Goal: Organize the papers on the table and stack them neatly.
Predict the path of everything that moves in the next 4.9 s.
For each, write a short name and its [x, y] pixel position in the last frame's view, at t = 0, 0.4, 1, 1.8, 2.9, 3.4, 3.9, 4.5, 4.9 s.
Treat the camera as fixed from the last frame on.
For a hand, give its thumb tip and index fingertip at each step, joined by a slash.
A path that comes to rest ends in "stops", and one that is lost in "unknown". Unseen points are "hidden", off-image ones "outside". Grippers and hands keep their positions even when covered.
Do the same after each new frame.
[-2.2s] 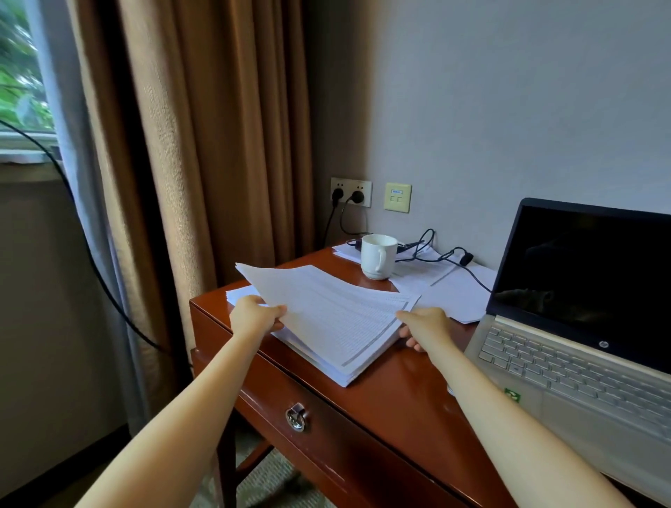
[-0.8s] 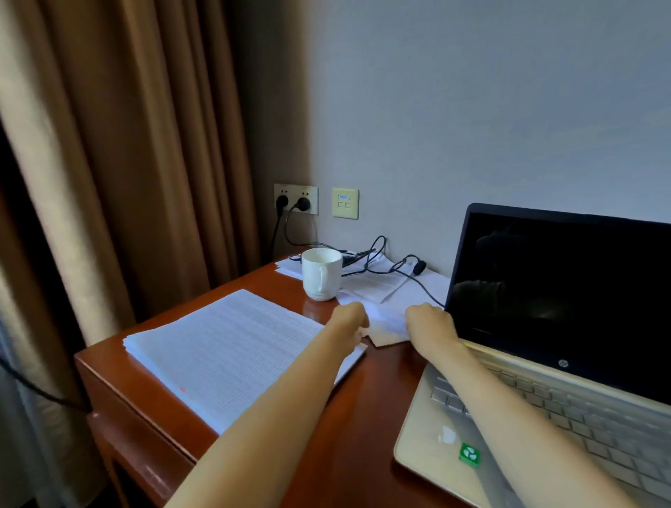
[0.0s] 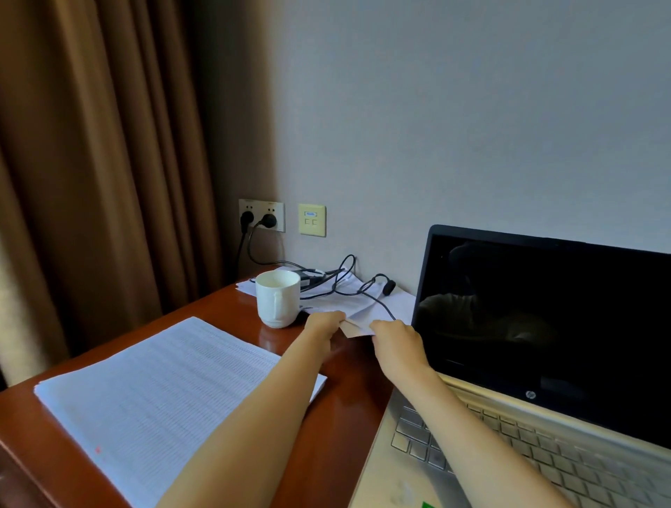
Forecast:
bunch of white sheets with blank top: [367, 314] [367, 305] [360, 292] [334, 279] [322, 196] [227, 238] [223, 368] [232, 408] [223, 413]
left hand: [345, 318]/[345, 319] [350, 300]/[345, 305] [335, 269]/[342, 280] [262, 295]/[261, 295] [281, 243]/[276, 249] [221, 217]/[238, 248] [155, 361]/[185, 358] [145, 400]/[165, 389] [150, 407]/[154, 399]
right hand: [382, 329]/[380, 344] [388, 312]/[381, 310] [388, 279]/[384, 291] [366, 260]/[366, 259] [375, 133]/[373, 124] [277, 220]/[265, 216] [204, 423]/[203, 419] [285, 392]/[303, 374] [312, 395]/[320, 394]

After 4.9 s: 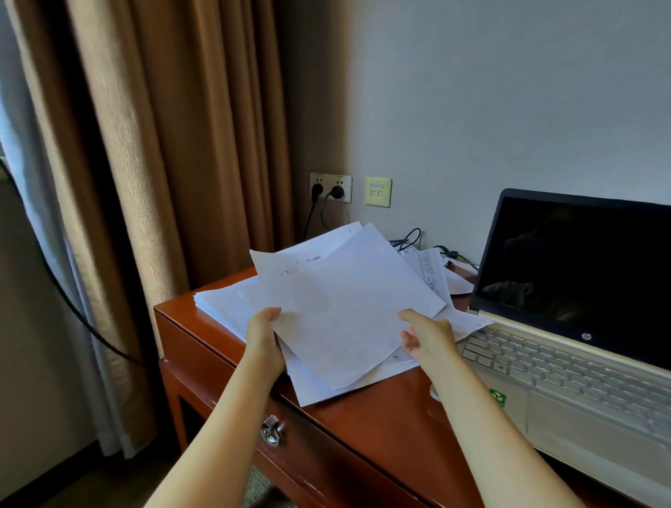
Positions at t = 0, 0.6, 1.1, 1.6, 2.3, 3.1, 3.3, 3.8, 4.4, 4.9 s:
bunch of white sheets with blank top: [346, 309] [341, 303] [370, 304] [368, 296] [363, 295] [353, 330] [359, 328] [382, 208] [371, 231] [352, 194]
left hand: [284, 310]/[283, 307] [270, 298]/[275, 305] [302, 308]/[294, 304] [313, 304]/[303, 317] [313, 306]/[308, 307] [315, 314]/[304, 314] [316, 310]/[302, 293] [327, 205]/[322, 179] [336, 196]/[326, 196] [301, 198]/[295, 220]
right hand: [396, 318]/[401, 319] [389, 314]/[399, 315] [394, 328]/[398, 321] [379, 312]/[382, 337] [388, 318]/[386, 322] [414, 323]/[400, 301] [403, 312]/[403, 288] [428, 274]/[425, 264] [410, 255]/[418, 241] [420, 263]/[428, 261]

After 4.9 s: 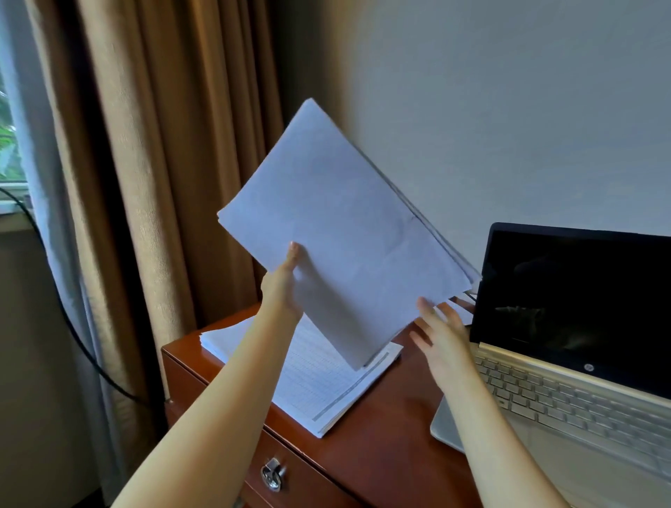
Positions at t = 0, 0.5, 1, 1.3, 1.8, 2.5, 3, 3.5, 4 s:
bunch of white sheets with blank top: [346, 236] [375, 289] [349, 285] [342, 309] [345, 297] [305, 358] [299, 348] stops
bunch of sheets with dense printed tables: hidden hidden hidden hidden hidden [421, 303] [421, 303] [416, 293] [395, 261]
left hand: [299, 241]/[295, 260] [286, 302]/[277, 276] [277, 278]/[268, 266] [287, 286]/[263, 273] [263, 288]/[222, 277] [242, 348]/[224, 322] [328, 313]/[322, 295] [353, 295]/[336, 291] [348, 287]/[345, 293]
right hand: [415, 299]/[424, 296] [443, 299]/[445, 288] [418, 286]/[421, 283] [404, 302]/[414, 293] [406, 314]/[402, 308] [360, 373]/[372, 384] [417, 332]/[427, 307] [416, 312]/[412, 313] [414, 256]/[412, 255]

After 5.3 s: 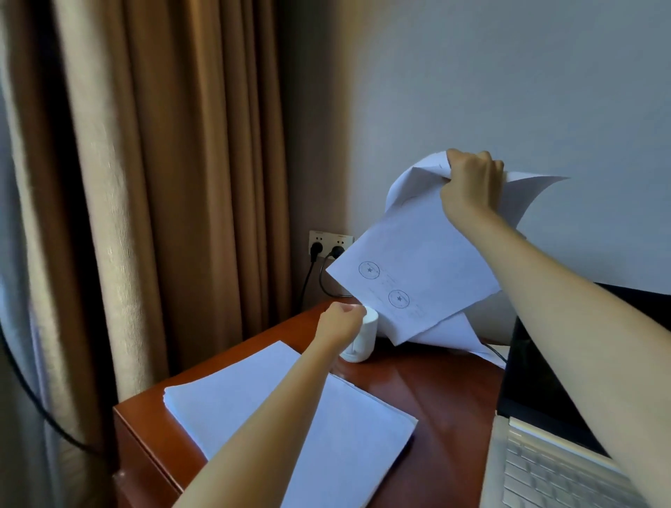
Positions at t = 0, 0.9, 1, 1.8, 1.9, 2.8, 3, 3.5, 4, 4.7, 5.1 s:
bunch of sheets with dense printed tables: [425, 257] [385, 403] [381, 407] [380, 416] [379, 422] [388, 438] [387, 404] [356, 408] [370, 397] [371, 381] [372, 370]
left hand: [359, 310]/[365, 325] [328, 421]/[339, 416] [316, 436]/[327, 429] [304, 430]/[308, 451] [301, 425]/[306, 444] [341, 410]/[333, 380] [328, 384]/[330, 360] [304, 418]/[306, 413] [347, 442]/[343, 417] [279, 350]/[265, 339] [278, 342]/[275, 324]
right hand: [473, 179]/[455, 179] [413, 503]/[366, 471] outside/[340, 476] [477, 446]/[470, 450] [479, 467]/[478, 467] [473, 483]/[494, 488] [458, 488]/outside [417, 441]/[422, 442] [415, 442]/[411, 419] [477, 404]/[470, 384] [458, 388]/[467, 367]

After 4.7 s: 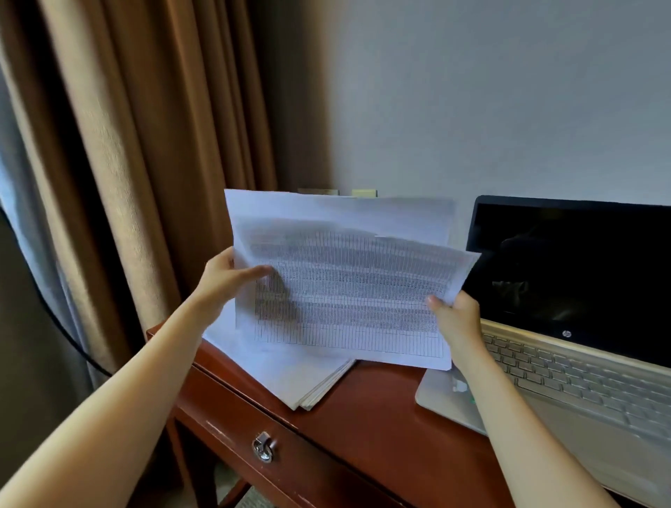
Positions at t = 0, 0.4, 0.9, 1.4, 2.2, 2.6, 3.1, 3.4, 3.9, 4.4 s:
bunch of sheets with dense printed tables: [346, 285] [344, 274] [346, 281] [321, 292] [295, 330] stops
bunch of faintly printed sheets: [408, 261] [408, 261] [408, 261] [408, 261] [408, 261] [394, 244] [385, 234] [373, 221] [374, 200] [347, 209]
left hand: [272, 268]/[260, 261] [270, 261]/[267, 248] [277, 275]/[271, 272] [276, 301]/[278, 303] [266, 328]/[225, 312] [335, 275]/[324, 256] [350, 270]/[351, 259] [349, 258]/[353, 250] [341, 239]/[342, 238] [312, 199]/[329, 228]
right hand: [430, 297]/[427, 286] [410, 282]/[418, 267] [418, 283]/[413, 282] [368, 314]/[360, 307] [372, 328]/[371, 333] [425, 263]/[441, 249] [413, 241]/[421, 244] [412, 216]/[411, 222] [406, 154]/[408, 162] [376, 195]/[358, 194]

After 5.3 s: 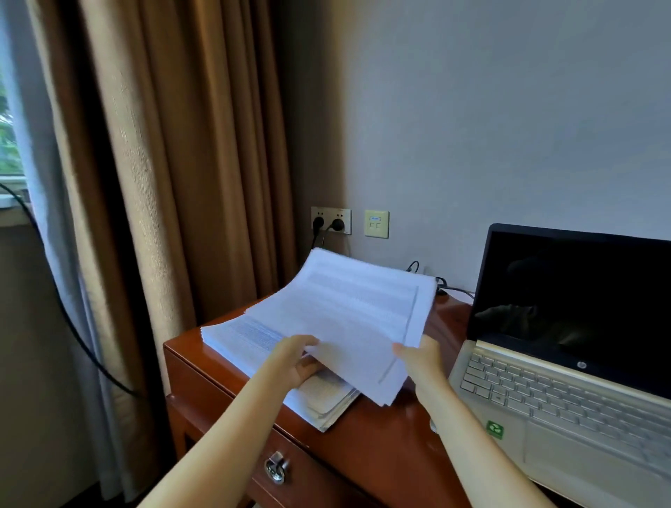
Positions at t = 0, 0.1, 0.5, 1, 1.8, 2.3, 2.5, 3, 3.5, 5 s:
bunch of faintly printed sheets: [351, 319] [356, 310] [350, 288] [352, 303] [306, 344] [299, 345] stops
white sheet of paper: hidden hidden hidden hidden [461, 296] [461, 296] [461, 296] [461, 296] [485, 290] [409, 273]
left hand: [322, 349]/[315, 342] [305, 334]/[292, 329] [273, 302]/[252, 307] [271, 316]/[249, 316] [261, 332]/[251, 325] [301, 320]/[296, 293] [364, 308]/[367, 292] [423, 307]/[429, 278] [435, 294]/[448, 276] [404, 267]/[411, 271]
right hand: [398, 349]/[394, 335] [410, 333]/[408, 321] [418, 299]/[420, 290] [431, 313]/[422, 329] [367, 348]/[368, 371] [411, 337]/[409, 347] [433, 321]/[431, 316] [448, 311]/[443, 300] [457, 291]/[456, 278] [426, 302]/[435, 287]

